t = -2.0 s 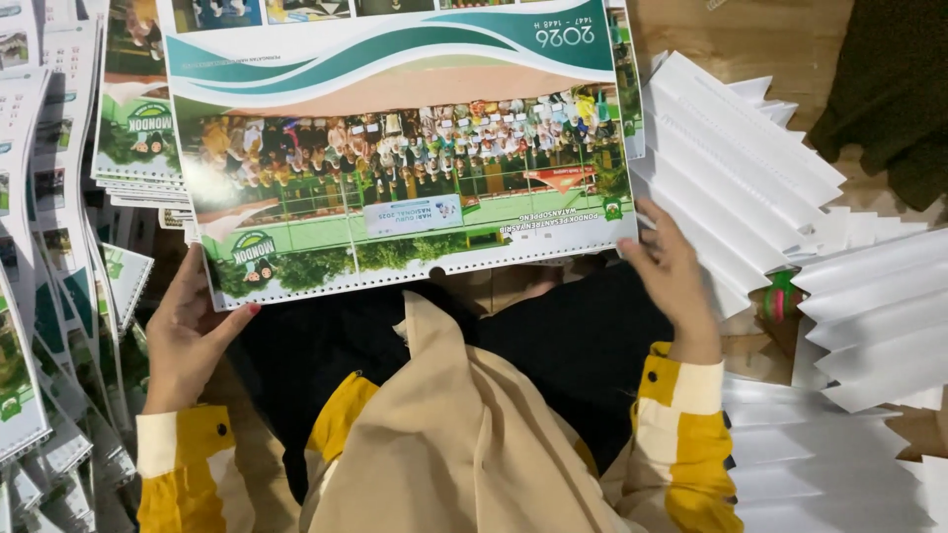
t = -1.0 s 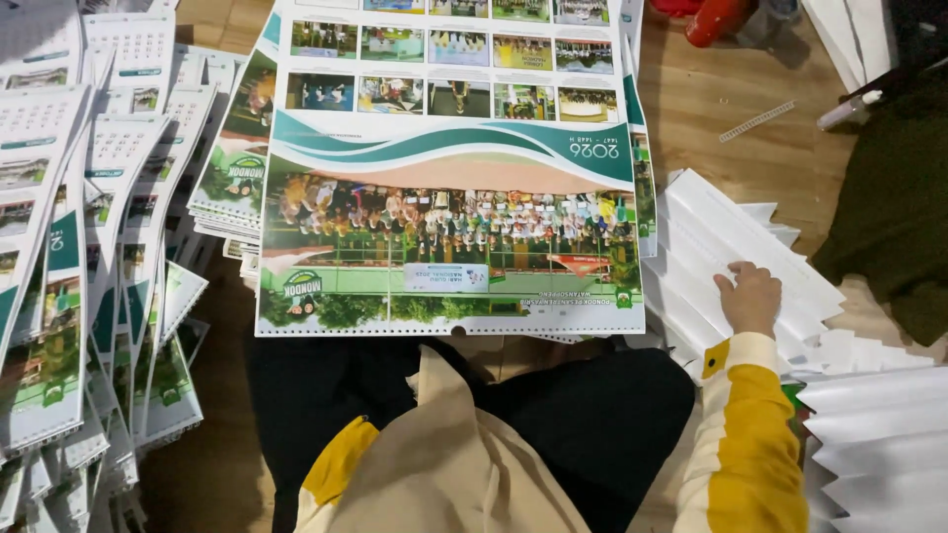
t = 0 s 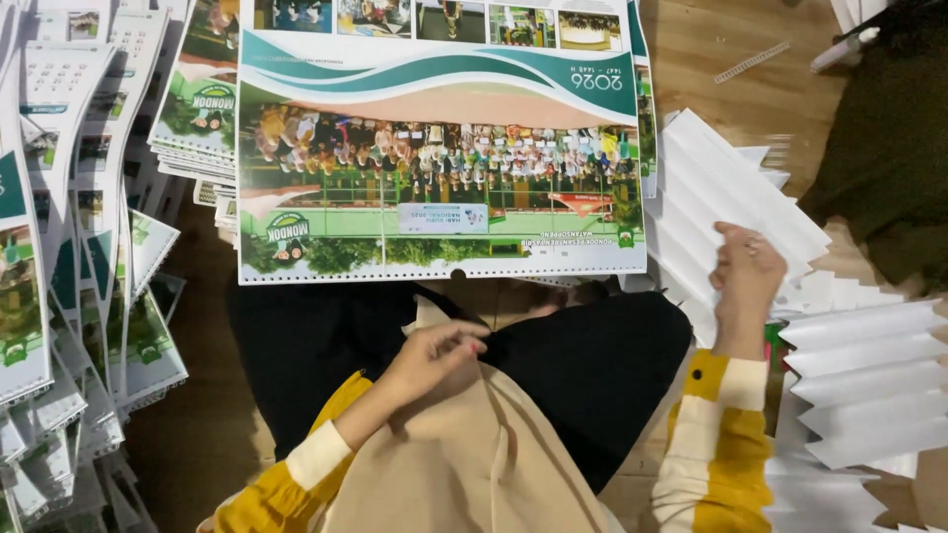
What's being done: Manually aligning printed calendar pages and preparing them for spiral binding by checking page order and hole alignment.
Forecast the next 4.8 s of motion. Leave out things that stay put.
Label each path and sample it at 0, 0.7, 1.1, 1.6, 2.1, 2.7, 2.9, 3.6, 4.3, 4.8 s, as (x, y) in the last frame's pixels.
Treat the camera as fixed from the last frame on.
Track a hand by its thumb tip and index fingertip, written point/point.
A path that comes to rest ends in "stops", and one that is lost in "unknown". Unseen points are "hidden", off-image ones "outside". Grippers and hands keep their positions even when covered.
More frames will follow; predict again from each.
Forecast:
2026 calendar page set: (440, 126) (434, 178) (451, 157) (449, 147) (457, 130) (454, 130) (457, 132) (459, 144) (442, 134) (445, 136)
white wire binding coil: (752, 249) (656, 266) (649, 300) (653, 300) (645, 289) (657, 289) (658, 291) (654, 298) (658, 292) (659, 280)
left hand: (473, 346)/(486, 334) (472, 286)/(465, 274) (514, 330)/(501, 305) (510, 375)/(490, 371) (496, 303)/(485, 295) (481, 363)/(480, 341) (470, 352)/(458, 347) (514, 366)/(487, 351) (490, 354)/(495, 339) (391, 289)/(391, 284)
right hand: (728, 227)/(719, 224) (640, 272)/(642, 266) (639, 278)/(641, 267) (639, 276)/(643, 266) (623, 274)/(637, 260) (642, 269)/(640, 272) (645, 268)/(641, 269) (635, 272)/(633, 278) (647, 267)/(645, 262) (635, 262)/(643, 247)

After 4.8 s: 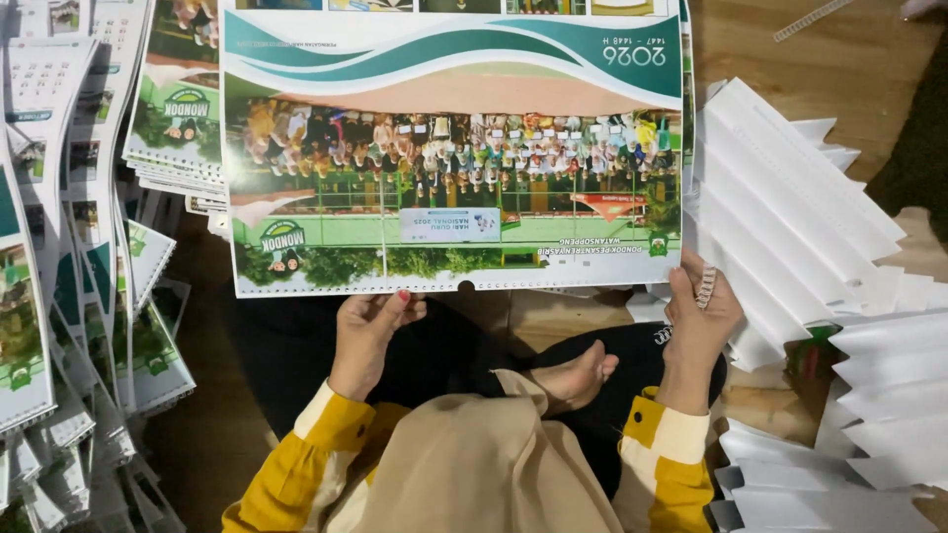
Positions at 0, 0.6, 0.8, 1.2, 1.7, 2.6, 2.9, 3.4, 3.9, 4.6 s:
2026 calendar page set: (455, 136) (449, 118) (445, 110) (435, 87) outside (458, 101) (454, 115) (463, 115) stops
white wire binding coil: (702, 293) (710, 233) (671, 95) (664, 52) outside (656, 87) (700, 84) (737, 290) (709, 270) (728, 286)
left hand: (401, 298)/(402, 291) (218, 271)/(224, 233) (198, 148)/(223, 153) (242, 115)/(189, 89) unknown
right hand: (675, 271)/(685, 254) (677, 239)/(675, 228) (672, 142)/(687, 164) (663, 76)/(666, 68) outside (659, 112)/(667, 131) (692, 110)/(673, 107) (710, 270)/(719, 251) (677, 261)/(699, 238) (709, 276)/(726, 259)

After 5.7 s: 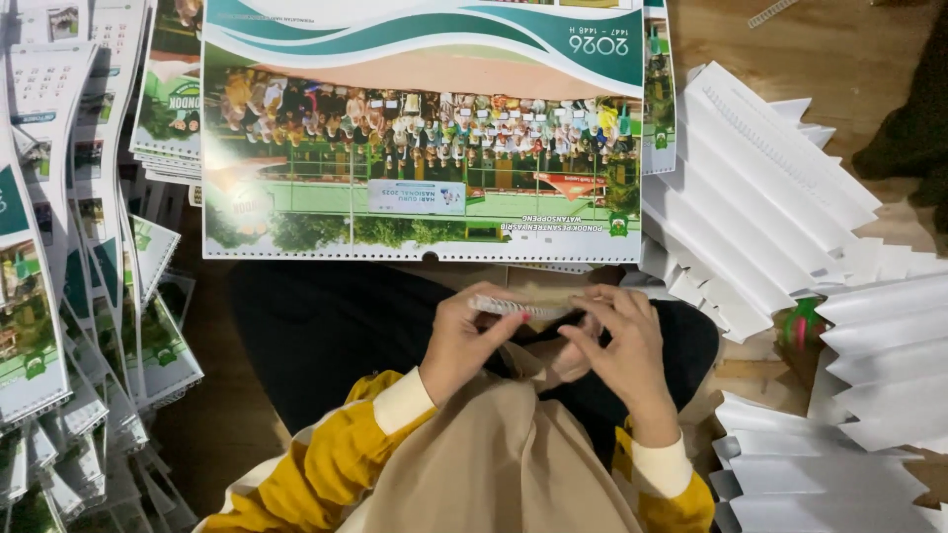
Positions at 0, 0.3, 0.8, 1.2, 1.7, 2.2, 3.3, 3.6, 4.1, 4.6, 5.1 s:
white wire binding coil: (521, 308) (583, 323) (552, 290) (540, 276) (537, 277) (539, 264) stops
left hand: (528, 313)/(528, 296) (557, 342)/(547, 317) (495, 291)/(498, 288) (486, 273)/(488, 282) (488, 275)/(489, 269) (485, 253)/(479, 272) (485, 261)/(480, 262) (483, 258)/(480, 263) (486, 260)/(484, 261) (485, 260)/(485, 260) (480, 259)/(474, 264)
right hand: (564, 325)/(570, 299) (553, 320)/(548, 318) (575, 294)/(559, 288) (563, 285)/(561, 274) (581, 279)/(569, 272) (577, 261)/(582, 286) (576, 264)/(577, 278) (581, 265)/(584, 274) (585, 268)/(584, 274) (588, 258)/(577, 272) (585, 256)/(593, 271)

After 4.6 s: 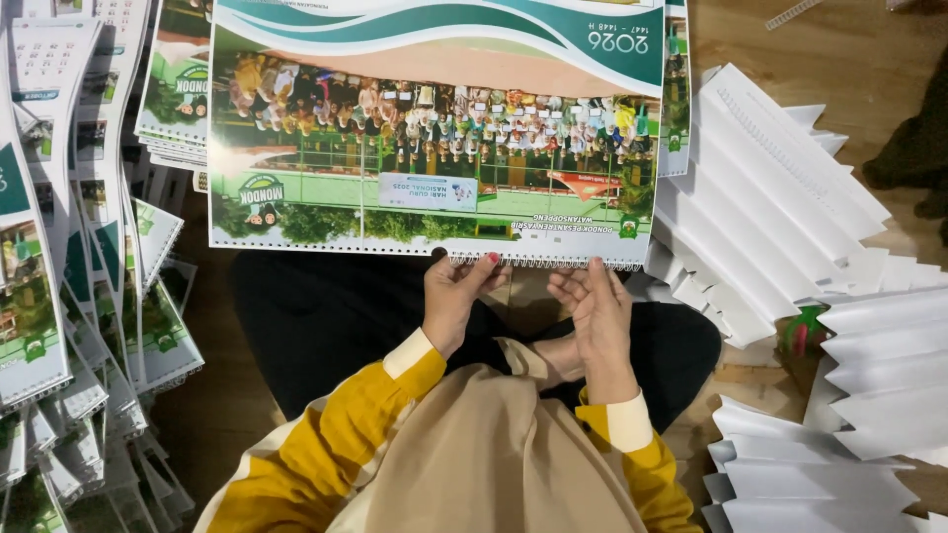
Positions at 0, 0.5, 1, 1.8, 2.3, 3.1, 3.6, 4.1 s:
2026 calendar page set: (434, 118) (436, 118) (437, 121) (435, 112) (432, 115) (422, 99) (437, 105) (437, 105)
white wire binding coil: (764, 136) (764, 136) (764, 136) (764, 136) (764, 136) (764, 136) (762, 155) (526, 198)
left hand: (493, 257)/(492, 257) (488, 256)/(481, 261) (494, 260)/(479, 264) (491, 256)/(477, 269) (490, 251)/(474, 272) (469, 259)/(456, 267) (446, 287)/(455, 286) (459, 316)/(479, 284)
right hand: (597, 259)/(585, 272) (594, 257)/(601, 272) (593, 259)/(597, 272) (623, 261)/(614, 269) (614, 257)/(613, 263) (769, 228)/(765, 227) (771, 196)/(779, 205) (642, 268)/(640, 250)

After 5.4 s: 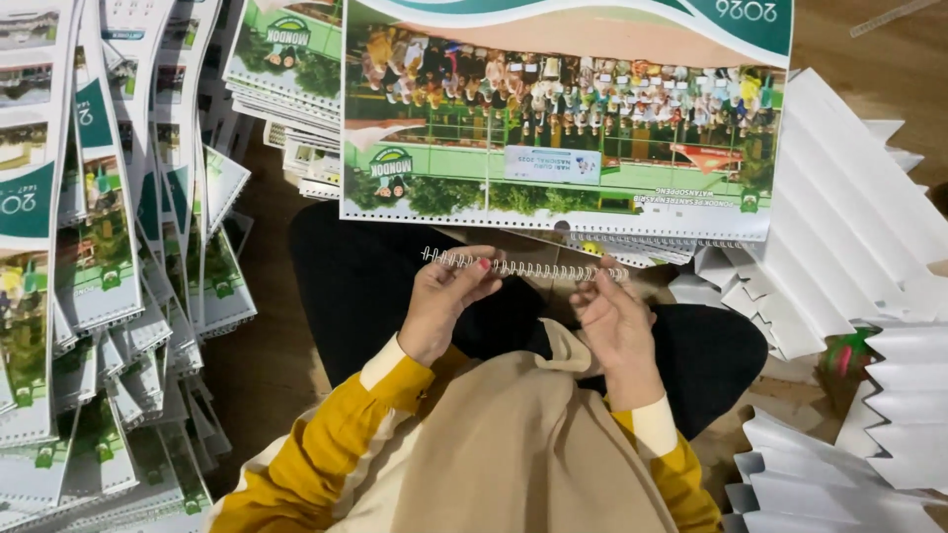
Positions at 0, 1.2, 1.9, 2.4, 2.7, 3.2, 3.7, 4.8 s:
2026 calendar page set: (563, 104) (563, 104) (561, 87) (559, 84) (559, 82) (560, 84) (563, 85) (503, 89)
white wire binding coil: (667, 240) (667, 240) (667, 240) (667, 240) (667, 240) (667, 240) (667, 240) (571, 282)
white wire binding coil: (523, 268) (426, 226) (427, 226) (428, 227) (429, 226) (428, 227) (431, 229) (366, 235)
left hand: (484, 264)/(493, 252) (403, 224)/(402, 232) (407, 221)/(401, 230) (381, 221)/(383, 229) (371, 220)/(376, 218) (354, 225)/(357, 214) (371, 218)/(371, 225) (405, 231)/(407, 240)
right hand: (600, 277)/(601, 264) (514, 230)/(516, 249) (512, 230)/(513, 247) (514, 229)/(515, 243) (518, 229)/(525, 244) (520, 229)/(525, 240) (521, 228)/(530, 245) (650, 281)/(619, 274)

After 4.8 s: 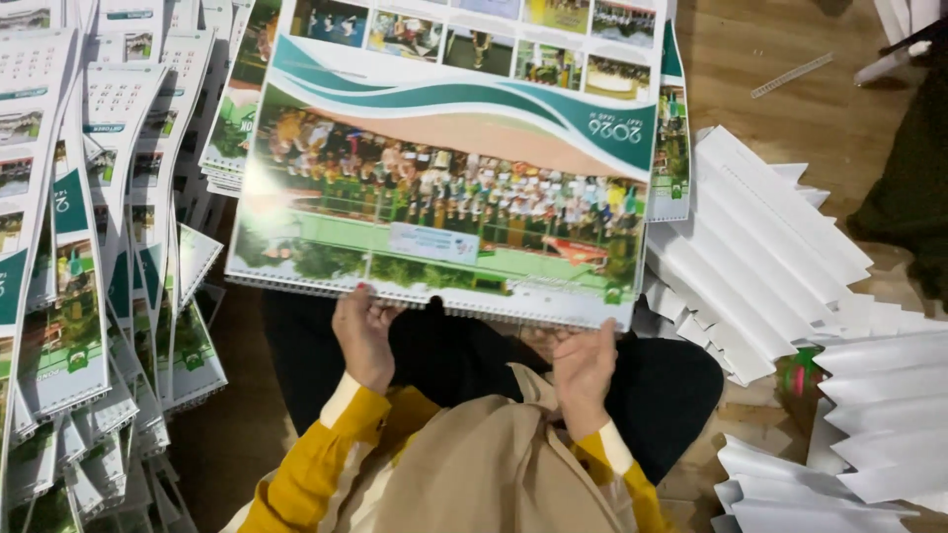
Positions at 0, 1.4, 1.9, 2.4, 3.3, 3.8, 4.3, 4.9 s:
2026 calendar page set: (452, 155) hidden (87, 303) (87, 303) (87, 303) hidden hidden hidden
right hand: (601, 314)/(574, 310) (482, 362)/(480, 349) (562, 321)/(548, 316) (604, 264)/(606, 248) (594, 269)/(608, 250) stops

